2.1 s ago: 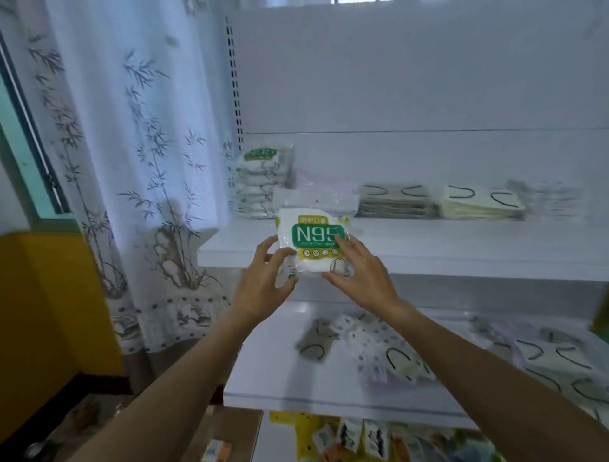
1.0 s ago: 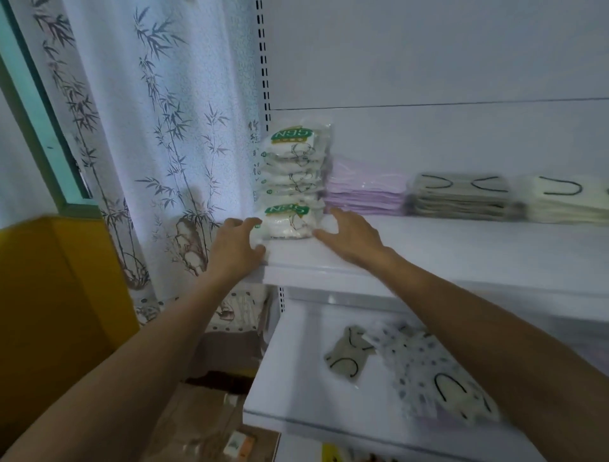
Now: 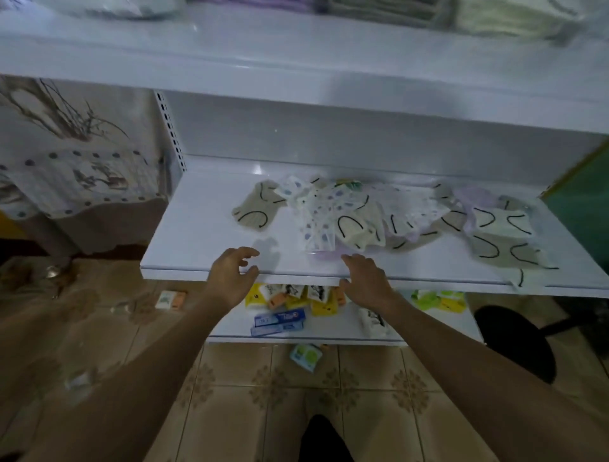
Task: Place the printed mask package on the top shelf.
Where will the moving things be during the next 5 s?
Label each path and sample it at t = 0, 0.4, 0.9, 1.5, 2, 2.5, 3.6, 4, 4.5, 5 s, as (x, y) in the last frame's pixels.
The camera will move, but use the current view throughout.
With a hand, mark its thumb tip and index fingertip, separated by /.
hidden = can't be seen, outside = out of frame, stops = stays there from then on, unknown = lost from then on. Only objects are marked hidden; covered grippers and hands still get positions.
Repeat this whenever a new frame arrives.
bunch of blue-printed mask packets: (319, 219) (319, 219) (317, 225) (262, 239) (259, 236) (241, 245) (239, 249) (237, 251) (133, 259) outside
bunch of white mask packets with black loops: (360, 224) (360, 224) (360, 224) (342, 203) (363, 211) stops
left hand: (253, 266)/(257, 253) (288, 242)/(284, 237) (296, 221)/(296, 233) (242, 249)/(241, 251) (240, 248)/(237, 244) (219, 260)/(214, 254) (224, 259)/(197, 250) (227, 262)/(221, 264) (116, 260)/(108, 239) outside
right hand: (340, 276)/(344, 252) (335, 231)/(334, 209) (338, 240)/(324, 232) (330, 223)/(330, 203) (314, 223)/(315, 213) (280, 216)/(272, 208) (277, 211)/(270, 204) (267, 242)/(253, 231) (159, 239)/(167, 221) outside

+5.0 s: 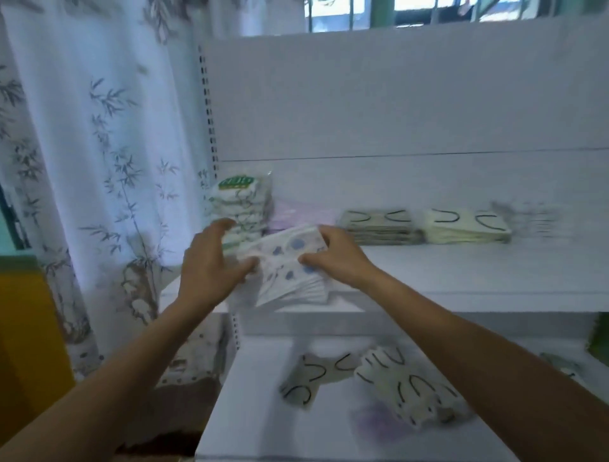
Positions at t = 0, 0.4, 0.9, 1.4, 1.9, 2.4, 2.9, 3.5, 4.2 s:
bunch of blue-printed mask packets: (285, 267) (397, 215) (437, 231) (453, 240) (469, 217) (550, 179) (557, 195) (557, 196) (554, 193)
left hand: (258, 261)/(235, 226) (373, 237)/(341, 207) (414, 234)/(395, 226) (416, 252)/(414, 240) (435, 238)/(427, 228) (521, 210)/(511, 189) (547, 214)/(518, 199) (538, 219)/(521, 203) (526, 228)/(518, 204)
right hand: (300, 260)/(301, 249) (420, 214)/(432, 204) (452, 236)/(465, 210) (481, 251)/(479, 235) (493, 225)/(487, 219) (560, 197)/(572, 169) (553, 206)/(559, 190) (551, 209)/(574, 185) (564, 199)/(568, 183)

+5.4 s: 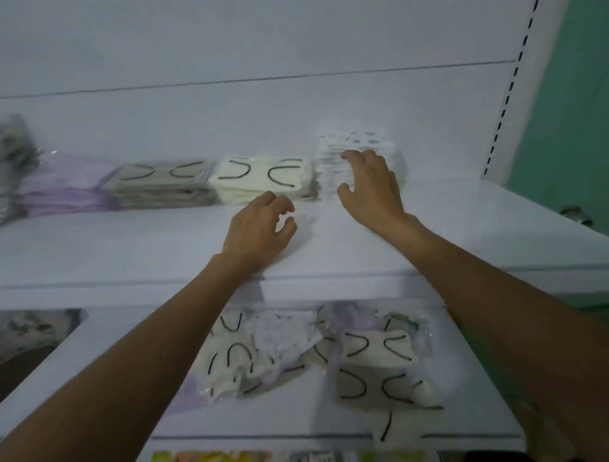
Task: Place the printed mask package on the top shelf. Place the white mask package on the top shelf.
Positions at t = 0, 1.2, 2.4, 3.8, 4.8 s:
bunch of white mask packets with black loops: (226, 354) (226, 354) (195, 376) (149, 373) outside
left hand: (290, 213)/(291, 205) (202, 395)/(192, 380) (183, 382)/(180, 390) (111, 416)/(110, 401) outside
right hand: (346, 180)/(345, 151) (255, 385)/(261, 355) (226, 381)/(227, 367) (143, 385)/(151, 370) (8, 237)/(20, 191)

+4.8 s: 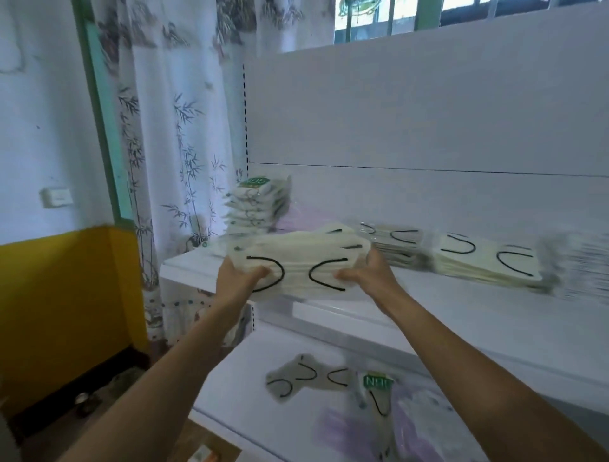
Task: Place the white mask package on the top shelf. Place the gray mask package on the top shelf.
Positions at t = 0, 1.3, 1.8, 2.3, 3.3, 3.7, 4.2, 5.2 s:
bunch of white mask packets with black loops: (300, 265) (329, 257) (337, 251) (433, 234) (485, 237) (489, 242) stops
left hand: (269, 268)/(254, 258) (285, 264)/(285, 248) (298, 261)/(300, 252) (395, 251)/(388, 235) (476, 247)/(469, 224) (481, 251)/(464, 228) (460, 266)/(451, 257) outside
right hand: (333, 273)/(344, 241) (369, 268)/(378, 260) (381, 259)/(390, 230) (451, 263)/(486, 222) (479, 251)/(496, 220) (478, 266)/(487, 233) (504, 255)/(503, 232) outside

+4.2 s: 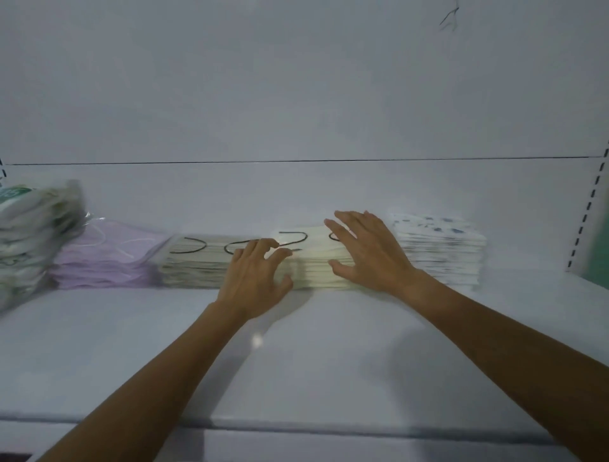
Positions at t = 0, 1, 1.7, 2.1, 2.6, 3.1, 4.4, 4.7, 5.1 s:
left hand: (288, 280)/(283, 268) outside outside outside outside outside outside outside outside
right hand: (332, 259)/(334, 229) outside outside outside outside outside outside outside outside

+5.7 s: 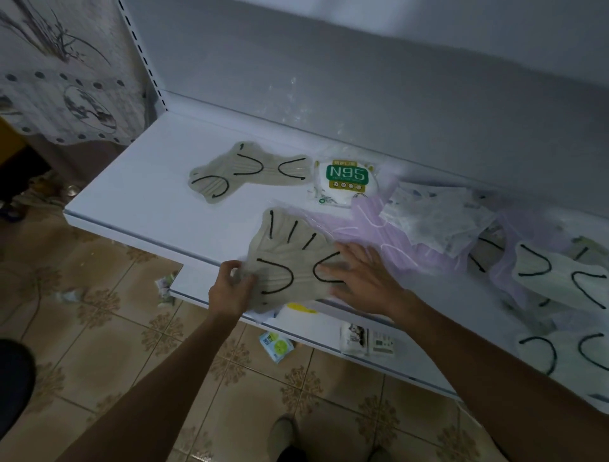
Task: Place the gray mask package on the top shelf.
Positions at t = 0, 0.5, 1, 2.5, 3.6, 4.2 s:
bunch of gray mask packets with black loops: (295, 264) (270, 256) hidden outside outside outside
left hand: (258, 273)/(244, 265) (204, 271)/(183, 221) unknown
right hand: (327, 283)/(317, 262) (318, 281)/(318, 243) unknown

